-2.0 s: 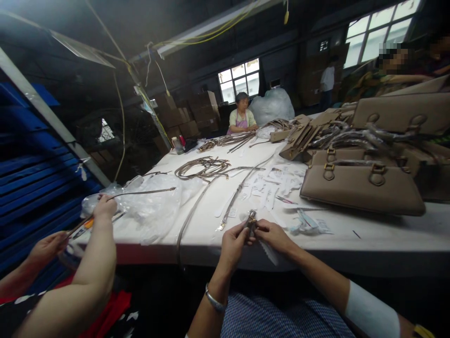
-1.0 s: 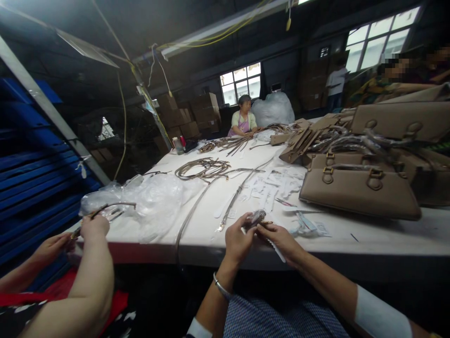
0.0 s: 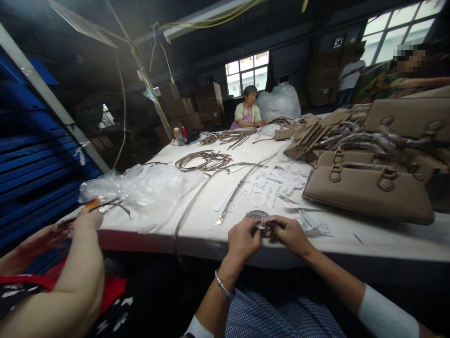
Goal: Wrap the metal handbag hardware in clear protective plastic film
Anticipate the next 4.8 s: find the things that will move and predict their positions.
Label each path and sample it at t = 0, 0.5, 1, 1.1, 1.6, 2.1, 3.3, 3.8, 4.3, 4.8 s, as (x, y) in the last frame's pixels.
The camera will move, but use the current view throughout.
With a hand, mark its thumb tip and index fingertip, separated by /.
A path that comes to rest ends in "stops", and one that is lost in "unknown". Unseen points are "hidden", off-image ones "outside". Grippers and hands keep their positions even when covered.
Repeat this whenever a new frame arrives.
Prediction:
coiled plastic-wrapped strap with metal clasps: (257, 222) (258, 224) (258, 224) (258, 224) (258, 221) (260, 222) (378, 104) hidden hidden hidden
white paper tie strip: (261, 225) (259, 220) (259, 219) (259, 220) (260, 216) (262, 222) (388, 100) hidden hidden hidden
left hand: (259, 230)/(263, 220) (254, 218)/(255, 214) (256, 222)/(259, 218) (257, 221)/(260, 219) (258, 217)/(255, 211) (255, 215)/(251, 211) unknown
right hand: (267, 223)/(263, 222) (263, 221)/(263, 227) (260, 220)/(261, 228) (260, 220)/(260, 227) (262, 221)/(258, 212) (269, 237)/(270, 238) (343, 125)/(338, 124) (277, 194)/(274, 191) (256, 229)/(250, 229) (298, 207)/(294, 205)

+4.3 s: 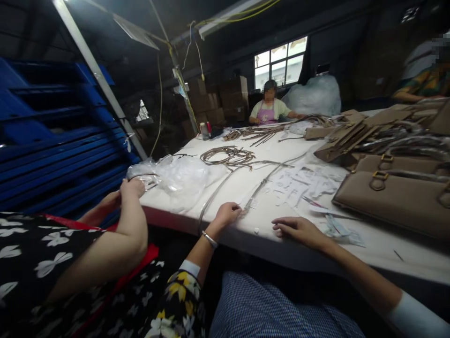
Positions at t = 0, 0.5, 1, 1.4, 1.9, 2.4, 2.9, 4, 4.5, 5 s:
plastic-sleeved taupe strap with gold hardware: hidden hidden hidden hidden hidden hidden hidden (253, 153) (247, 185) (245, 191)
small metal thread snips: (314, 203) (314, 203) (311, 200) (307, 184) (268, 204) (251, 218) (244, 213) (249, 216) (236, 231) hidden
left hand: (242, 210)/(241, 212) (243, 213)/(239, 213) (244, 213)/(242, 204) (240, 216)/(236, 211) (236, 206)/(239, 214) (239, 208)/(240, 212) (241, 211)/(240, 214) (229, 215)/(230, 216) (225, 223)/(224, 225) (215, 231)/(217, 232)
right hand: (278, 225)/(271, 225) (326, 211)/(322, 210) (313, 205)/(317, 206) (304, 184)/(302, 183) (268, 198)/(268, 212) (250, 214)/(249, 227) (241, 212)/(243, 220) (249, 214)/(247, 223) (234, 230)/(235, 240) unknown

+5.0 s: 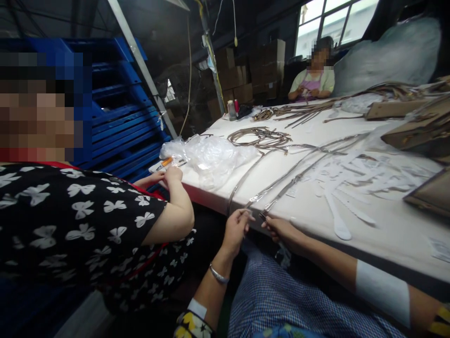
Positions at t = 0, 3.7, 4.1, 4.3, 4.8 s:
plastic-sleeved taupe strap with gold hardware: (283, 177) (281, 180) (293, 171) (296, 169) (288, 193)
small metal thread snips: hidden (357, 216) (376, 196) stops
left hand: (247, 213)/(248, 214) (210, 146)/(209, 136) (288, 198)/(278, 198) (288, 191)/(280, 194) (278, 219)/(270, 229)

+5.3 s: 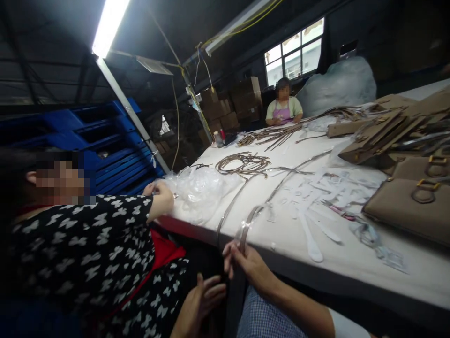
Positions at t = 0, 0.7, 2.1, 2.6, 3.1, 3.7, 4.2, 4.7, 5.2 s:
plastic-sleeved taupe strap with gold hardware: (243, 239) (252, 294) (264, 319) (274, 278) (257, 310) (262, 317) (265, 263) (255, 305) (251, 291)
right hand: (232, 244)/(225, 254) (267, 279)/(259, 271) (272, 330)/outside (272, 272)/(266, 257) (264, 330)/(261, 330) (259, 323)/outside (255, 272)/(246, 258) (252, 316)/(260, 334) (242, 302)/(235, 316)

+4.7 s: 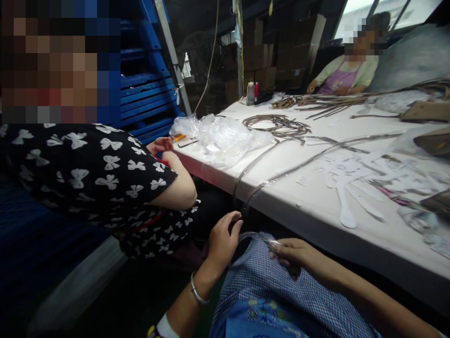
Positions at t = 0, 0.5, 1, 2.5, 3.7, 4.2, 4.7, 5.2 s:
plastic-sleeved taupe strap with gold hardware: (267, 240) (270, 229) (278, 225) (277, 232) (302, 250) (305, 219) (291, 236) (301, 228)
left hand: (245, 224)/(247, 222) (265, 236)/(273, 238) (263, 238)/(267, 253) (268, 235)/(275, 254) (279, 231)/(287, 224) (296, 241)/(298, 256) (286, 242)/(295, 264) (290, 239)/(295, 226)
right hand: (272, 245)/(275, 259) (283, 228)/(272, 236) (279, 240)/(271, 234) unknown

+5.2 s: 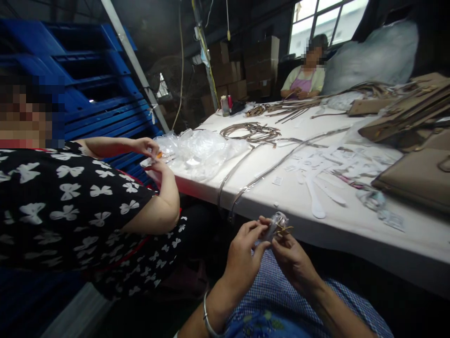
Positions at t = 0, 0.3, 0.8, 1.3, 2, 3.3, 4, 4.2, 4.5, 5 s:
plastic-sleeved taupe strap with gold hardware: (276, 228) (280, 230) (286, 241) (290, 240) (287, 224) (271, 197) (297, 165) (296, 163) (299, 164) (298, 174)
white paper tie strip: hidden hidden hidden hidden hidden (307, 179) (352, 159) (330, 158) (306, 175) (305, 199)
left hand: (268, 242)/(270, 228) (271, 244)/(275, 230) (281, 255)/(286, 245) (290, 255)/(292, 244) (288, 236)/(289, 230) (273, 205)/(274, 202) (304, 166)/(300, 169) (301, 165)/(299, 169) (303, 167)/(303, 169) (293, 185)/(295, 175)
right hand: (272, 239)/(266, 220) (274, 246)/(269, 221) (279, 256)/(275, 230) (282, 254)/(278, 230) (288, 236)/(280, 216) (312, 179)/(305, 180) (350, 149)/(346, 148) (334, 158)/(333, 154) (311, 174)/(309, 179) (299, 181)/(288, 183)

